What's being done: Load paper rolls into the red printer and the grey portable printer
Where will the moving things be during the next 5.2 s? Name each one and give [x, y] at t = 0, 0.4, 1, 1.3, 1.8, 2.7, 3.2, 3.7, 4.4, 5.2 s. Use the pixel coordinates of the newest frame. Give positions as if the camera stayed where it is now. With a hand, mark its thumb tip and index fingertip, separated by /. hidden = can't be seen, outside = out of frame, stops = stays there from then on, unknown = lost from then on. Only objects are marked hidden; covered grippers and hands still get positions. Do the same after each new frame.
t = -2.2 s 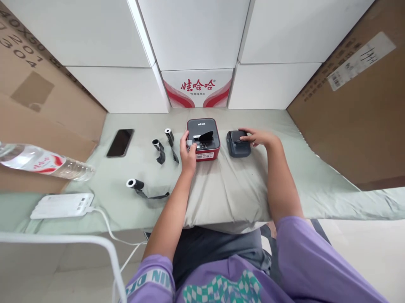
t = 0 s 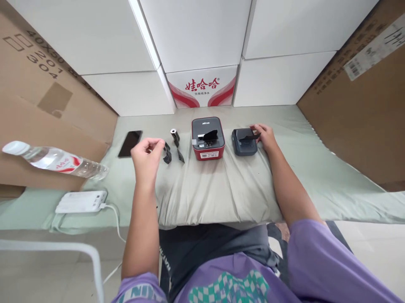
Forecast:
white paper roll with dark tail: hidden hidden [208, 135] [208, 135] [208, 127] [151, 152] stops
small black paper roll: [175, 136] [175, 136] [175, 136] [175, 136] [175, 136] [175, 136] [175, 136] [177, 132] [189, 121] [206, 133]
left hand: [162, 138]/[164, 141] [190, 148]/[197, 144] [195, 135]/[200, 134] [203, 134]/[206, 133] [201, 132]/[205, 129] [152, 151]/[150, 148] [157, 150]/[152, 145] [179, 133]/[180, 126] [194, 124]/[195, 118] [206, 135]/[210, 135]

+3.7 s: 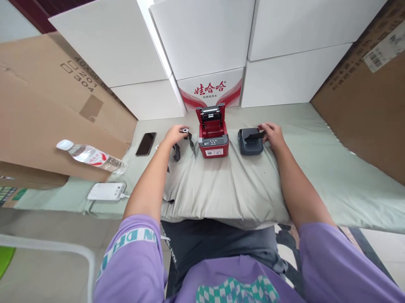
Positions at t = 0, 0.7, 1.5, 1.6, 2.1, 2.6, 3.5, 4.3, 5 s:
small black paper roll: [186, 133] [195, 122] [212, 133] [212, 134] [213, 138] hidden hidden hidden hidden
left hand: [188, 135]/[189, 128] [200, 125]/[201, 120] [212, 136]/[216, 135] [213, 133]/[217, 134] [202, 121]/[213, 113] [204, 132]/[214, 131] [216, 125]/[211, 133] [251, 152]/[241, 137] [251, 152]/[240, 138]
right hand: [260, 124]/[258, 128] [259, 124]/[257, 128] [259, 125]/[258, 129] [259, 125]/[258, 128] [259, 125]/[258, 129] [258, 125]/[257, 129] [258, 126]/[257, 130] [259, 124]/[254, 128] [260, 139]/[253, 126]

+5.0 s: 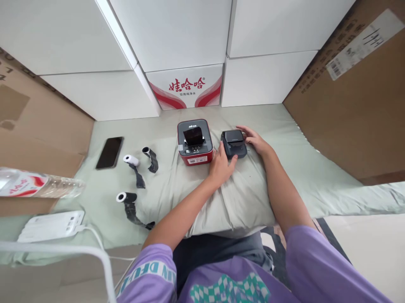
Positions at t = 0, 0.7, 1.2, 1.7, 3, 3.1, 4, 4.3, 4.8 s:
thick black paper roll: [126, 198] [126, 198] [126, 198] [126, 198] [158, 171] [171, 165] [233, 138] [233, 138] hidden
black paper roll with long tail: hidden [232, 137] [237, 127] [147, 157] [160, 156] stops
right hand: [243, 141]/[235, 128] [234, 136]/[233, 135] [239, 131]/[238, 128] [153, 159]/[150, 154] [132, 200]/[120, 182] unknown

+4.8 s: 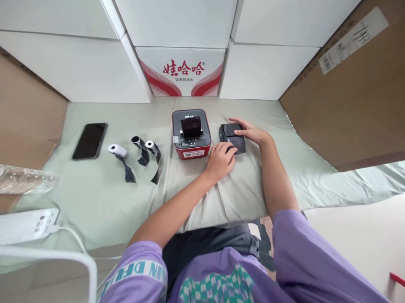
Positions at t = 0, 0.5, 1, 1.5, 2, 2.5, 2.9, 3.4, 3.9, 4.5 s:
left hand: [232, 155]/[237, 149] [233, 155]/[237, 154] [109, 97]/[112, 92] [147, 130]/[143, 127] [175, 135]/[171, 130] [177, 137]/[174, 133] [176, 135]/[171, 134] [239, 152]/[229, 133] unknown
right hand: [234, 132]/[228, 119] [239, 124]/[236, 117] [240, 121]/[238, 119] [239, 122]/[238, 120] [238, 123]/[238, 120] [238, 123]/[238, 120] [238, 123]/[237, 120] [238, 123]/[237, 120] [240, 119]/[237, 115] [245, 117]/[240, 118]

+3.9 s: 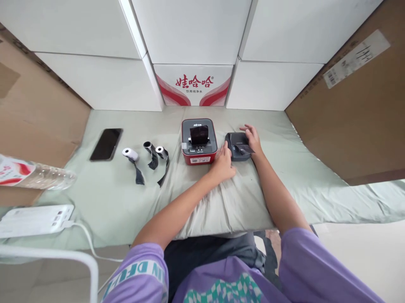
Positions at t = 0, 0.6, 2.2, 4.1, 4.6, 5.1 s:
thin black paper roll: [150, 148] [150, 148] [150, 148] [150, 147] [141, 134] [237, 129]
thick black paper roll: hidden hidden [235, 134] [142, 151] stops
right hand: [246, 130]/[242, 126] [250, 128]/[246, 129] [238, 142]/[235, 139] [152, 148]/[149, 144] [145, 136]/[147, 127] [232, 136]/[231, 130]

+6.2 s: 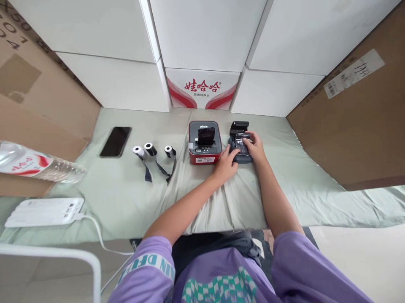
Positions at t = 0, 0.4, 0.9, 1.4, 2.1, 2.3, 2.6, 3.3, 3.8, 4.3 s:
left hand: [233, 163]/[240, 151] [233, 163]/[240, 149] [233, 163]/[239, 149] [234, 163]/[240, 149] [240, 167]/[244, 167] [239, 167]/[244, 165] [239, 166]/[243, 164] [187, 124]/[184, 121] [196, 148]/[187, 152] [192, 149]/[185, 152]
right hand: [242, 139]/[244, 134] [243, 141]/[242, 134] [242, 142]/[236, 137] [245, 133]/[243, 124] [242, 142]/[235, 135] [241, 146]/[233, 138] [239, 146]/[233, 140] [222, 151]/[221, 142] [219, 153]/[219, 142] [219, 154]/[219, 142]

